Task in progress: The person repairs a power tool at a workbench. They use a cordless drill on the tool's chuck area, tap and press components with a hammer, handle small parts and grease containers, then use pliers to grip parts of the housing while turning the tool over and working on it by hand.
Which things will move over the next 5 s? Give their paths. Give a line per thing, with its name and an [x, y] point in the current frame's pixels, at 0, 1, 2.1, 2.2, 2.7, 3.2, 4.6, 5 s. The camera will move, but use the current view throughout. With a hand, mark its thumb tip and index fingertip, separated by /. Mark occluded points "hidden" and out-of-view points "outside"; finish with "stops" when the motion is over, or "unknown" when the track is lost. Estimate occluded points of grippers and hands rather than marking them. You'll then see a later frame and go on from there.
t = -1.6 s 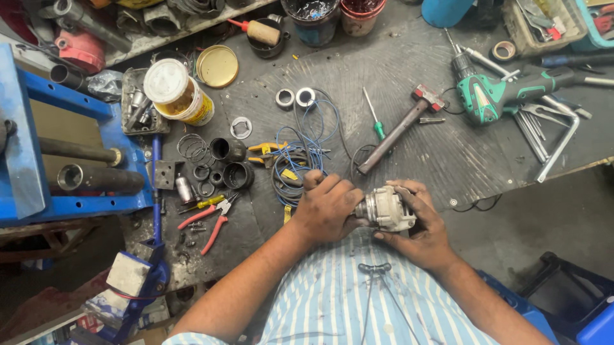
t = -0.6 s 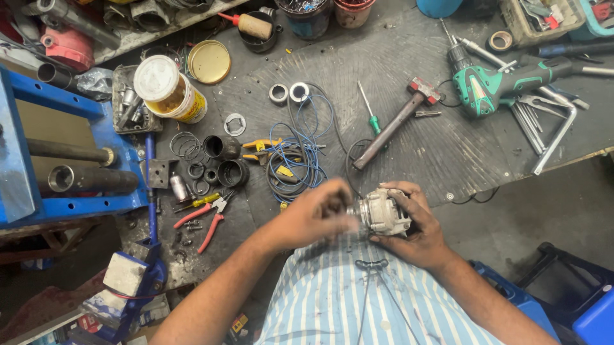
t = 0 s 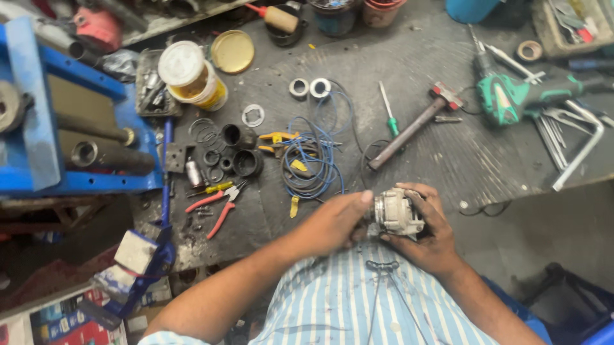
green angle grinder with grey metal head: [397, 213] [409, 200] [400, 217] [410, 218] [410, 232] [380, 259] [489, 256] [486, 243]
left hand: [368, 195]/[370, 222] [380, 177]/[378, 197] [378, 207]/[374, 197] [367, 225]/[355, 200] [331, 160]/[292, 116] [376, 267]/[387, 242] [460, 266]/[475, 255] [465, 249]/[476, 237]
right hand: [383, 238]/[404, 193] [392, 227]/[419, 180] [378, 239]/[417, 190] [378, 231]/[401, 196] [380, 236]/[400, 210] [365, 258]/[381, 226] [496, 269]/[469, 225] [496, 258]/[463, 212]

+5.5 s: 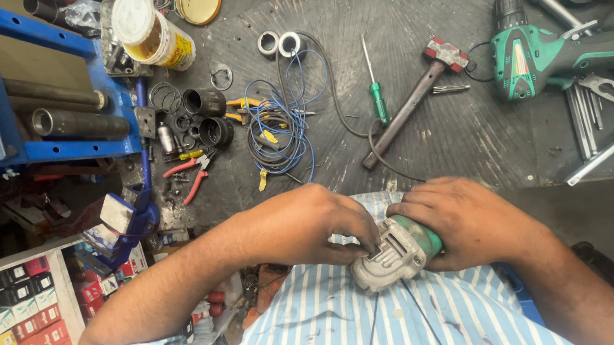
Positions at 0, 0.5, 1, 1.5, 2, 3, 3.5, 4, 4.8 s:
green angle grinder with grey metal head: [395, 252] [407, 200] [441, 194] [459, 197] [512, 208] outside outside outside [538, 217]
teal-handled pliers: hidden hidden hidden hidden hidden outside outside [476, 74] [423, 182]
left hand: [353, 260]/[367, 249] [381, 236]/[385, 177] [431, 240]/[411, 181] [456, 239]/[431, 179] [514, 250]/[503, 181] outside outside [514, 171]/[499, 139] [403, 192]/[426, 149]
right hand: [421, 264]/[390, 208] [420, 223]/[410, 159] [424, 239]/[437, 155] [433, 233]/[447, 165] [460, 230]/[506, 168] outside outside [589, 213]/outside [509, 243]/[523, 191]

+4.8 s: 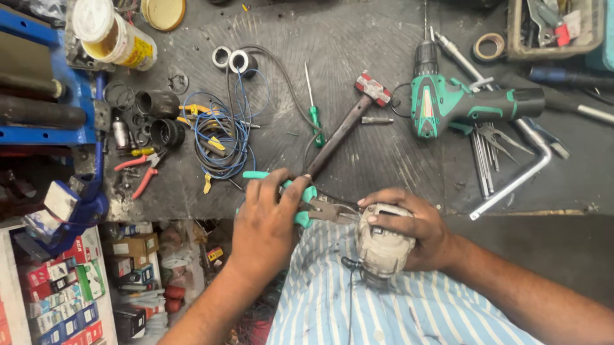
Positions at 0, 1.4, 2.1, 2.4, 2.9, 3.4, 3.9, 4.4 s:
teal-handled pliers: [305, 203] [310, 223] [309, 220] [307, 219] [304, 221] [304, 229] [301, 226] [308, 223]
left hand: [289, 210]/[304, 176] [292, 241]/[302, 187] [292, 230]/[298, 187] [291, 222]/[299, 187] [290, 213]/[294, 197] [289, 225]/[293, 203] [288, 228]/[299, 195] [294, 224]/[299, 191]
right hand: [369, 263]/[370, 220] [365, 261]/[366, 214] [364, 261]/[363, 213] [363, 259]/[363, 213] [362, 260]/[359, 214] stops

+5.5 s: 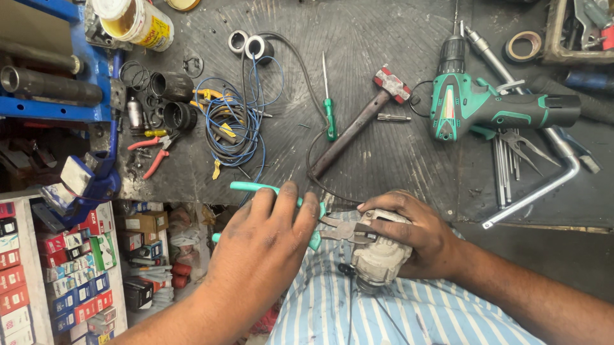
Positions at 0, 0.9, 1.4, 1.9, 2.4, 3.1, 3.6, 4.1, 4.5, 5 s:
green angle grinder with grey metal head: [382, 249] [378, 250] [382, 252] [382, 243] [382, 241] [383, 236] [386, 231] stops
teal-handled pliers: [313, 225] [310, 230] [306, 210] [313, 220] [305, 218] [307, 220] [298, 221] [307, 216] [309, 212] [301, 223]
left hand: [297, 238]/[307, 193] [293, 234]/[292, 213] [291, 217]/[301, 190] [302, 222]/[311, 188] [298, 227]/[306, 182] [300, 224]/[300, 186] [286, 231]/[290, 182] [294, 230]/[296, 181] [301, 219]/[299, 175] [311, 228]/[296, 180]
right hand: [365, 265]/[365, 222] [364, 266]/[360, 225] [370, 268]/[364, 232] [366, 261]/[362, 217] [366, 260]/[361, 215] [371, 253]/[365, 209] [370, 251]/[367, 204] stops

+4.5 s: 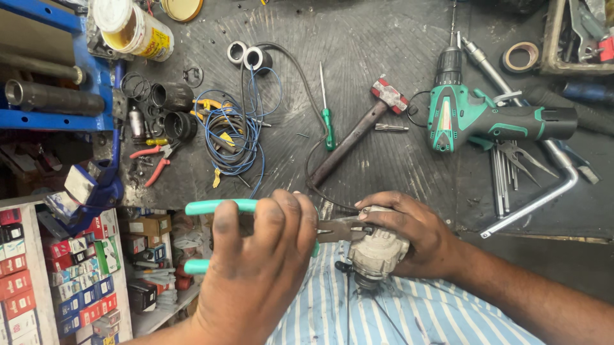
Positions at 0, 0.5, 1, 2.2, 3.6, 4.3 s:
green angle grinder with grey metal head: [378, 245] [376, 246] [375, 247] [374, 255] [371, 264] [370, 265]
teal-handled pliers: [302, 232] [293, 245] [302, 240] [299, 236] [301, 247] [294, 249]
left hand: [294, 238]/[293, 196] [303, 249]/[289, 203] [286, 241]/[281, 231] [291, 238]/[302, 196] [291, 250]/[318, 203] [282, 255]/[308, 198]
right hand: [363, 262]/[363, 215] [362, 264]/[360, 217] [360, 267]/[358, 221] [362, 273]/[355, 230] [360, 282]/[352, 243] [360, 283]/[349, 245]

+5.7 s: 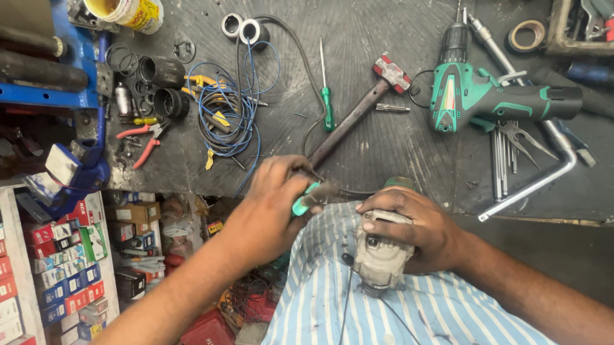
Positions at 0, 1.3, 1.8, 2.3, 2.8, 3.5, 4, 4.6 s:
green angle grinder with grey metal head: [385, 247] [383, 243] [382, 241] [384, 241] [406, 227] [369, 200] [387, 240] [405, 258]
teal-handled pliers: [305, 198] [315, 215] [315, 216] [294, 183] [286, 159] [298, 178] stops
left hand: [314, 211]/[324, 181] [307, 213]/[319, 182] [305, 212]/[315, 188] [293, 193]/[290, 164] [332, 184]/[316, 153] [344, 215]/[355, 168] [357, 249]/[353, 222] [370, 278]/[368, 245]
right hand: [371, 264]/[365, 226] [368, 258]/[366, 220] [367, 258]/[365, 220] [367, 259]/[369, 220] [384, 244]/[401, 204] [402, 219]/[369, 168] [414, 247]/[370, 216] [441, 265]/[380, 228]

